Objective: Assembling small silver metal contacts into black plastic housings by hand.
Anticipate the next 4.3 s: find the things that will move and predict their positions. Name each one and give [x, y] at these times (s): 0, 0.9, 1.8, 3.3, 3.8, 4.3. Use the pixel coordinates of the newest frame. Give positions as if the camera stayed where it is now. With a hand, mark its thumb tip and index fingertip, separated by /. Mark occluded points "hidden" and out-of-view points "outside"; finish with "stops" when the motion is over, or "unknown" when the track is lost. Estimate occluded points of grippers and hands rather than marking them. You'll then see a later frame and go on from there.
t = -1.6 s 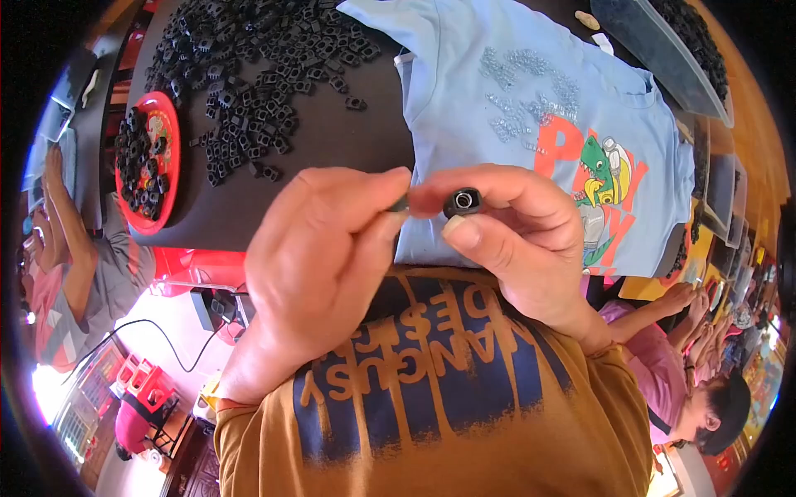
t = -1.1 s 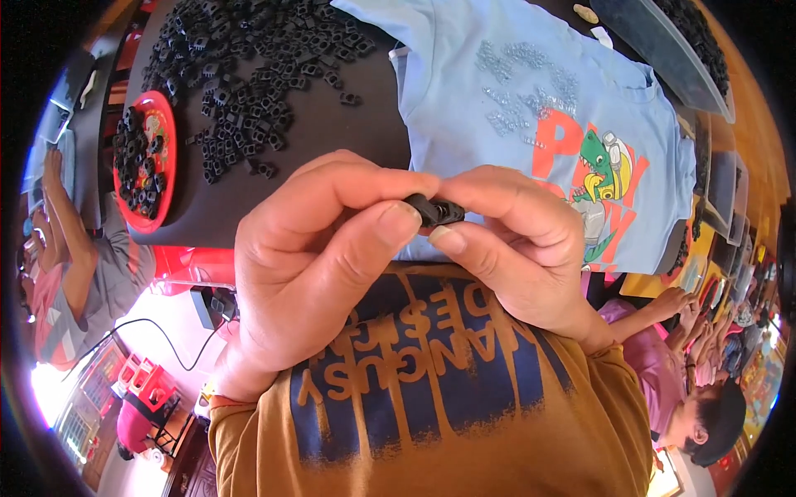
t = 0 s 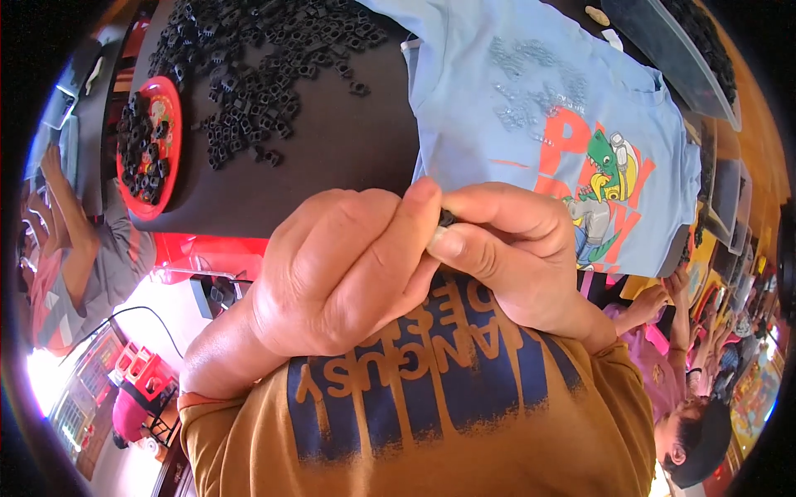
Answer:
black plastic housing: [445, 217] outside hidden hidden hidden hidden
black plastic housing: hidden hidden hidden [170, 157] [416, 195] [485, 209]
left hand: [405, 227]/[425, 183] outside [340, 110]/[356, 75] [173, 160]/[164, 165] [400, 212]/[398, 191] [399, 174]/[418, 165]
right hand: [448, 242]/[423, 214] [458, 209]/[432, 169] [442, 197]/[425, 178] [455, 198]/[440, 178] [422, 248]/[413, 186] [479, 233]/[479, 192]

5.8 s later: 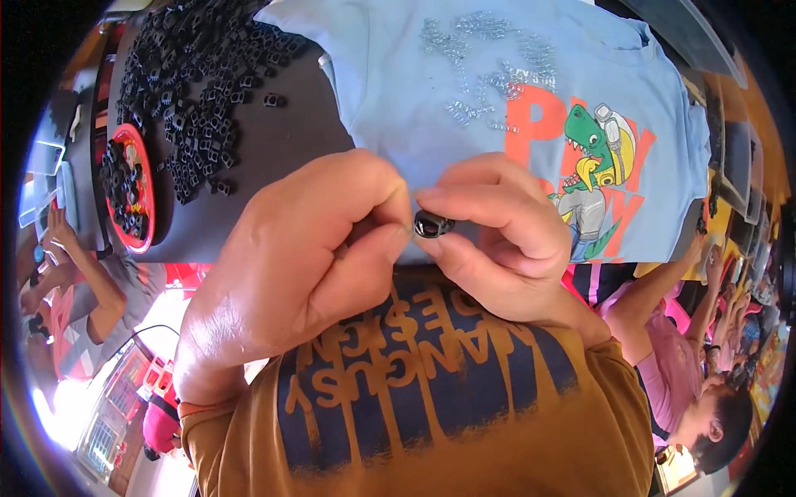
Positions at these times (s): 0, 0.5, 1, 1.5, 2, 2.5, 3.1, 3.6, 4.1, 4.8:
black plastic housing: [432, 225] [420, 230] [431, 223] [447, 225] [449, 224] [438, 225] [443, 224] [451, 208] [457, 217] hidden
small black plastic insert: hidden hidden [310, 172] [400, 194] [406, 198] [414, 226] hidden hidden hidden hidden
small silver spring: [417, 229] [422, 225] [427, 222] [446, 223] [448, 223] [433, 222] hidden hidden hidden hidden
left hand: [385, 239]/[373, 231] [378, 229]/[369, 220] [316, 185]/[348, 142] [393, 207]/[420, 118] [396, 207]/[392, 183] [381, 238]/[408, 203] [383, 238]/[426, 213] [424, 236]/[439, 173] [414, 229]/[433, 197] unknown
right hand: [430, 240]/[425, 204] [415, 241]/[408, 211] [422, 244]/[423, 200] [432, 252]/[430, 209] [434, 251]/[432, 206] [430, 250]/[424, 213] [429, 241]/[416, 209] [450, 232]/[443, 204] [446, 236]/[440, 217] [469, 221]/[432, 193]

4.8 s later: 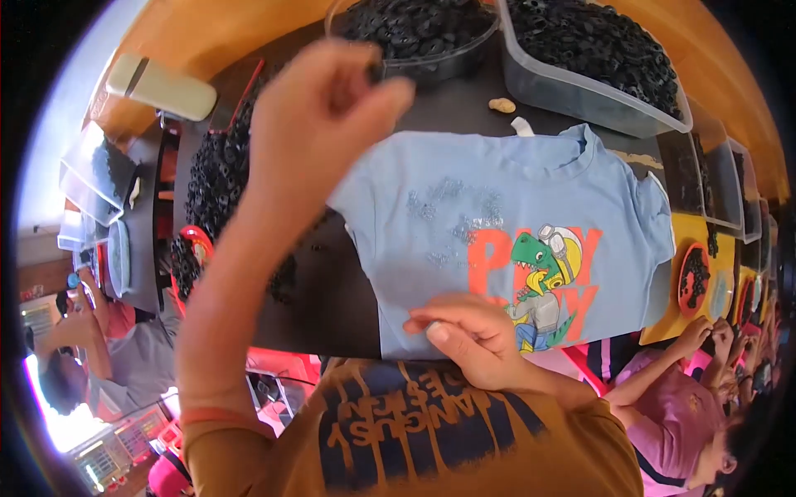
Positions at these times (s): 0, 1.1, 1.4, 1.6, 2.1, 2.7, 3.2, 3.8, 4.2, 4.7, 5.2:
black plastic housing: hidden hidden hidden hidden [207, 265] [411, 325] [411, 351] [422, 339] [430, 330] [423, 326] [423, 326]
small silver spring: hidden hidden hidden hidden hidden hidden hidden [413, 262] [409, 262] [407, 314] [412, 320]
left hand: [398, 97]/[372, 75] [327, 265]/[319, 253] [185, 280]/[192, 263] [174, 286]/[181, 270] [210, 273]/[207, 267] [398, 335]/[394, 333] [414, 286]/[422, 276] [408, 270]/[406, 260] [401, 273]/[396, 265] [397, 307]/[400, 299] [398, 323]/[400, 307]
right hand: [437, 331]/[415, 315] [435, 326]/[423, 313] [440, 325]/[431, 310] [438, 323]/[430, 308] [430, 327]/[420, 313] [415, 346]/[404, 311] [417, 363]/[413, 343] unknown

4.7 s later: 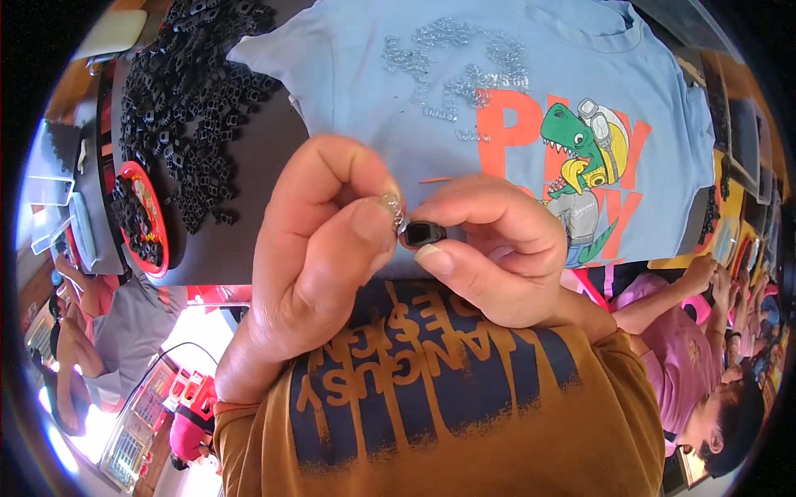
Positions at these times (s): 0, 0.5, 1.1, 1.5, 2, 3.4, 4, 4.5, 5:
black plastic housing: [423, 234] [421, 233] [419, 236] [431, 230] [424, 242] [415, 239] [403, 247] stops
small silver spring: [396, 215] [405, 224] [418, 234] [431, 230] [423, 243] [411, 238] hidden hidden hidden
small black plastic insert: hidden [353, 222] [319, 219] [360, 209] [384, 209] [385, 243] [391, 249] stops
left hand: [377, 204]/[382, 189] [381, 230]/[383, 202] [333, 238]/[362, 181] [348, 227]/[350, 142] [372, 225]/[374, 127] [362, 248]/[373, 227] [362, 248]/[376, 236] [348, 256]/[368, 237] [352, 262]/[369, 243]
right hand: [424, 254]/[423, 226] [416, 254]/[421, 227] [424, 259]/[419, 229] [429, 260]/[423, 218] [431, 261]/[413, 226] [418, 262]/[413, 232] [408, 260]/[407, 241] [408, 266]/[407, 238] [405, 271]/[407, 246]

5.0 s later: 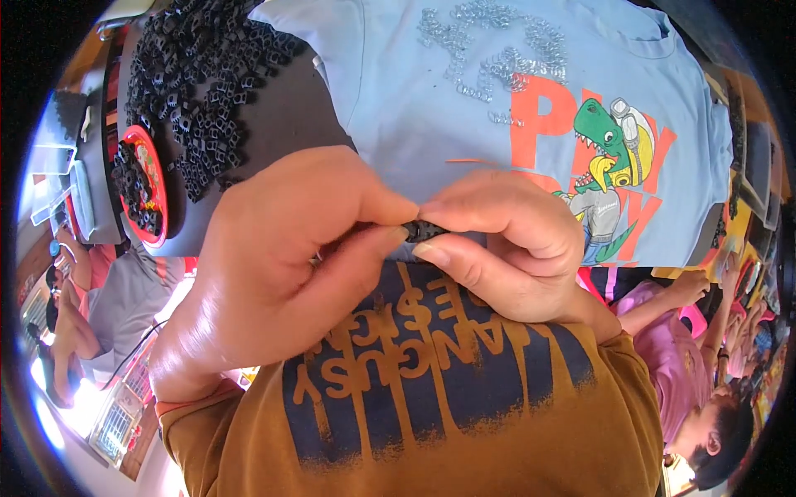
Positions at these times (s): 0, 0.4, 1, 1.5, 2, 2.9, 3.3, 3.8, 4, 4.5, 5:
black plastic housing: [428, 230] [446, 213] [482, 204] [469, 214] outside hidden hidden hidden hidden hidden hidden
left hand: [369, 239]/[390, 219] [393, 229]/[437, 192] [432, 212]/[470, 163] [441, 222]/[468, 179] [436, 10]/outside [239, 105]/[231, 86] [278, 95]/[272, 77] [129, 179]/[127, 172] [140, 180]/[136, 177] [146, 178]/[141, 179] [193, 190]/[184, 162]
right hand: [426, 253]/[431, 226] [443, 235]/[450, 206] [488, 230]/[486, 194] [464, 235]/[458, 213] [491, 231]/[459, 191] [467, 219]/[441, 196] [485, 210]/[462, 189] [474, 207]/[455, 184] [474, 207]/[458, 184] [471, 214]/[449, 189] [457, 224]/[437, 196]

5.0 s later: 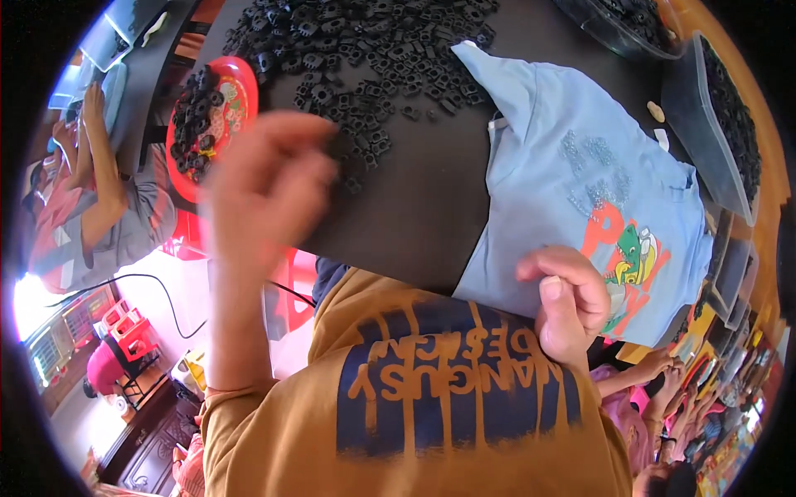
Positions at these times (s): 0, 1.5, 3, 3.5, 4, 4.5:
black plastic housing: hidden [553, 290] [549, 309] [554, 306] [551, 304] [557, 293]
small black plastic insert: hidden [548, 280] hidden hidden hidden [548, 238]
small silver spring: [608, 231] [608, 231] [608, 231] [608, 241] [607, 253] [606, 267]
left hand: [314, 169]/[317, 136] [541, 283]/[547, 262] [570, 233]/[583, 225] [573, 213]/[586, 206] [569, 223]/[578, 213] [568, 268]/[572, 251]
right hand: [545, 286]/[540, 264] [524, 310]/[546, 280] [530, 330]/[548, 301] [535, 326]/[558, 293] [530, 322]/[552, 291] [535, 314]/[556, 284]

